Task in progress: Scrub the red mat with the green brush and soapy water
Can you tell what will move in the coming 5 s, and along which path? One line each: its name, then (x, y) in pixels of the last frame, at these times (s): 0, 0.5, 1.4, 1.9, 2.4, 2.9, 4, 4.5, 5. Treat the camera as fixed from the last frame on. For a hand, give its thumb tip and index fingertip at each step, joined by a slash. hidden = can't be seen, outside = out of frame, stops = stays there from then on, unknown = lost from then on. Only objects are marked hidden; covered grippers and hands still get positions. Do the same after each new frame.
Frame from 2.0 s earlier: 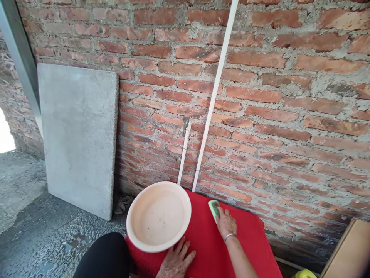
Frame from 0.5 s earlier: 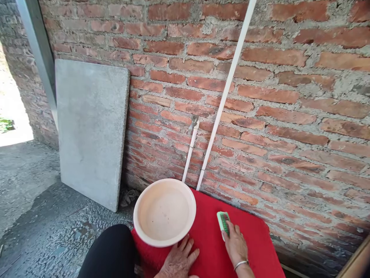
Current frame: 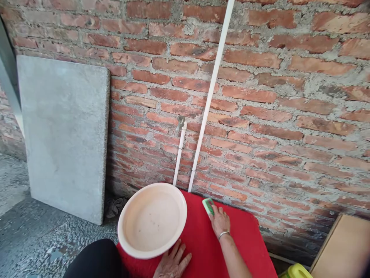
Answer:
green scrub brush: (209, 209) (227, 235) (200, 237) (194, 239) (190, 225) (188, 256) (208, 259) (214, 261) (224, 261)
left hand: (185, 269)/(192, 254) outside/(191, 255) outside/(182, 251) unknown
right hand: (213, 214)/(212, 207) (230, 239)/(229, 232) (200, 243)/(201, 232) (195, 242)/(195, 230) (187, 234)/(189, 218) (190, 264)/(191, 244) (208, 268)/(210, 249) (214, 271)/(215, 251) (226, 271)/(226, 253)

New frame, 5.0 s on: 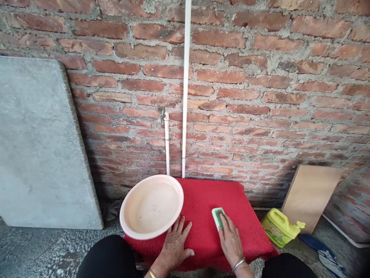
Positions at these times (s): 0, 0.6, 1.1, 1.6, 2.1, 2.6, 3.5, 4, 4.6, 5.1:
green scrub brush: (220, 221) (233, 219) (242, 219) (257, 228) (236, 225) (208, 220) (199, 220) (204, 213) (200, 208) (202, 214)
right hand: (222, 227)/(221, 215) (231, 223)/(231, 212) (243, 223)/(244, 212) (255, 231)/(255, 220) (236, 229)/(235, 217) (209, 225)/(208, 213) (200, 224)/(198, 212) (204, 216)/(204, 205) (200, 211)/(200, 201) (202, 218)/(201, 207)

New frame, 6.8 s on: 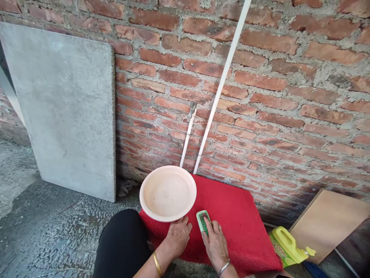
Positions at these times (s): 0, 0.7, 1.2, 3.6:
green scrub brush: (205, 225) (208, 221) (212, 226) (217, 230)
left hand: (189, 237)/(190, 227) (189, 237)/(192, 224) (193, 248)/(196, 219) (172, 199)/(169, 187)
right hand: (207, 230)/(205, 216) (211, 226)/(209, 213) (215, 230)/(213, 218) (220, 238)/(216, 224)

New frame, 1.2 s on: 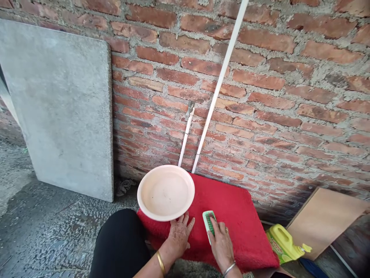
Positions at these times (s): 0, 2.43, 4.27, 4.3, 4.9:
green scrub brush: (210, 225) (216, 229) (204, 226) (203, 224) (199, 216)
left hand: (191, 248)/(195, 218) (171, 199)/(168, 187) stops
right hand: (213, 229)/(211, 217) (218, 237)/(214, 224) (209, 235)/(203, 221) (208, 232)/(203, 219) (202, 222)/(198, 212)

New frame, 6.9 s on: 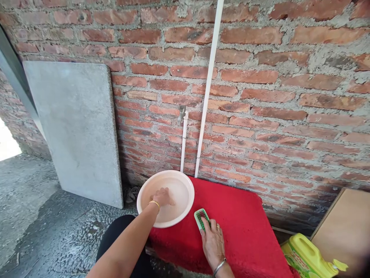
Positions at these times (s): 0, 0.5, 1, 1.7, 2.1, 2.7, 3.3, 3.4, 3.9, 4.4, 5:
green scrub brush: (203, 222) (214, 223) (218, 213) (223, 213) (221, 226) (231, 221) (227, 214) (229, 216) (223, 225) (227, 211) (214, 206)
right hand: (206, 228)/(202, 217) (215, 228)/(212, 217) (219, 219)/(217, 209) (224, 218)/(223, 209) (222, 230)/(220, 220) (231, 225)/(231, 217) (227, 218)/(227, 210) (230, 219)/(230, 212) (223, 229)/(222, 220) (228, 215)/(227, 208) (215, 211)/(214, 203)

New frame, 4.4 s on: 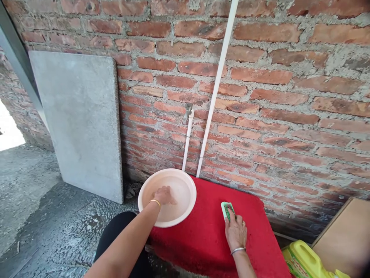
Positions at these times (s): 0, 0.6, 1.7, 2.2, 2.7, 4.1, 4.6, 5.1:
green scrub brush: (229, 214) (216, 208) (220, 203) (208, 213) (210, 199) (227, 220) (232, 217) (236, 221)
right hand: (229, 218)/(229, 210) (216, 212)/(215, 204) (219, 206)/(219, 199) (210, 217)/(207, 209) (211, 203)/(210, 195) (227, 223)/(227, 216) (231, 221)/(231, 213) (235, 225)/(236, 217)

